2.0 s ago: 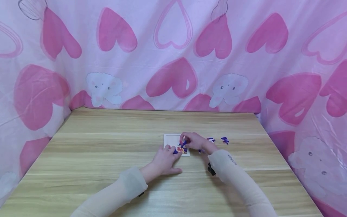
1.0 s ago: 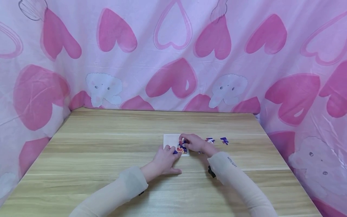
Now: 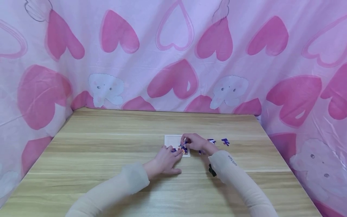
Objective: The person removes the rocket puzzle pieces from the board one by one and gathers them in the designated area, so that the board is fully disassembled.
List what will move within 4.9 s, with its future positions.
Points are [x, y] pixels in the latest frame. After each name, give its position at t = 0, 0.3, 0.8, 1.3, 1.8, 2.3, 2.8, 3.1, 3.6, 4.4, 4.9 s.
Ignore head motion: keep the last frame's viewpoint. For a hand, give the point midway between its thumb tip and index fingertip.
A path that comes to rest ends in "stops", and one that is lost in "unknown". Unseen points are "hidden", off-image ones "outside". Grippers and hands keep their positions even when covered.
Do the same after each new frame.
purple and red puzzle piece: [184, 145] [184, 144] [194, 141] [211, 144] [223, 149] [228, 151] stops
left hand: [183, 164] [182, 166] [183, 165] [184, 165] [183, 165] [183, 165] [183, 165] [183, 165] [176, 165] [172, 168] [170, 168]
right hand: [184, 145] [184, 143] [194, 140] [212, 142] [225, 148] [231, 150] [232, 151] [226, 144] [194, 143] [172, 150] [170, 151]

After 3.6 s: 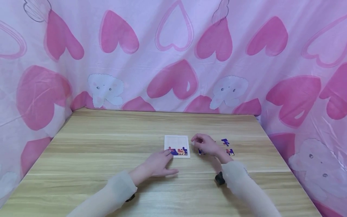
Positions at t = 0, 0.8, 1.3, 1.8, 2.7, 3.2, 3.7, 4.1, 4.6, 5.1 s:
blue and pink corner puzzle piece: [169, 150] [169, 152] [170, 151] [170, 151] [178, 143] [194, 155] [203, 163] stops
right hand: [193, 143] [172, 150] [170, 151] [171, 150] [179, 141] [194, 151] [204, 159] [206, 161] [205, 162] [196, 153]

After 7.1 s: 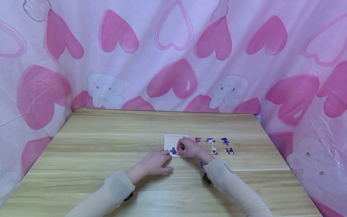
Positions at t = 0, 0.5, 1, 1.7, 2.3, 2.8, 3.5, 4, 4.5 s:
purple and orange edge puzzle piece: [175, 151] [176, 149] [177, 148] [208, 153] [217, 163] stops
left hand: [173, 165] [176, 164] [181, 164] stops
right hand: [179, 152] [180, 150] [181, 149] [211, 152] [221, 162] [221, 161] [215, 155] [188, 149] [184, 151]

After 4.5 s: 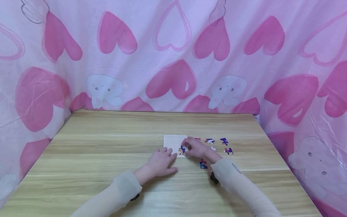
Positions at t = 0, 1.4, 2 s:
yellow and purple corner puzzle piece: [183, 151] [228, 156] [232, 161]
right hand: [183, 151] [231, 155] [235, 159]

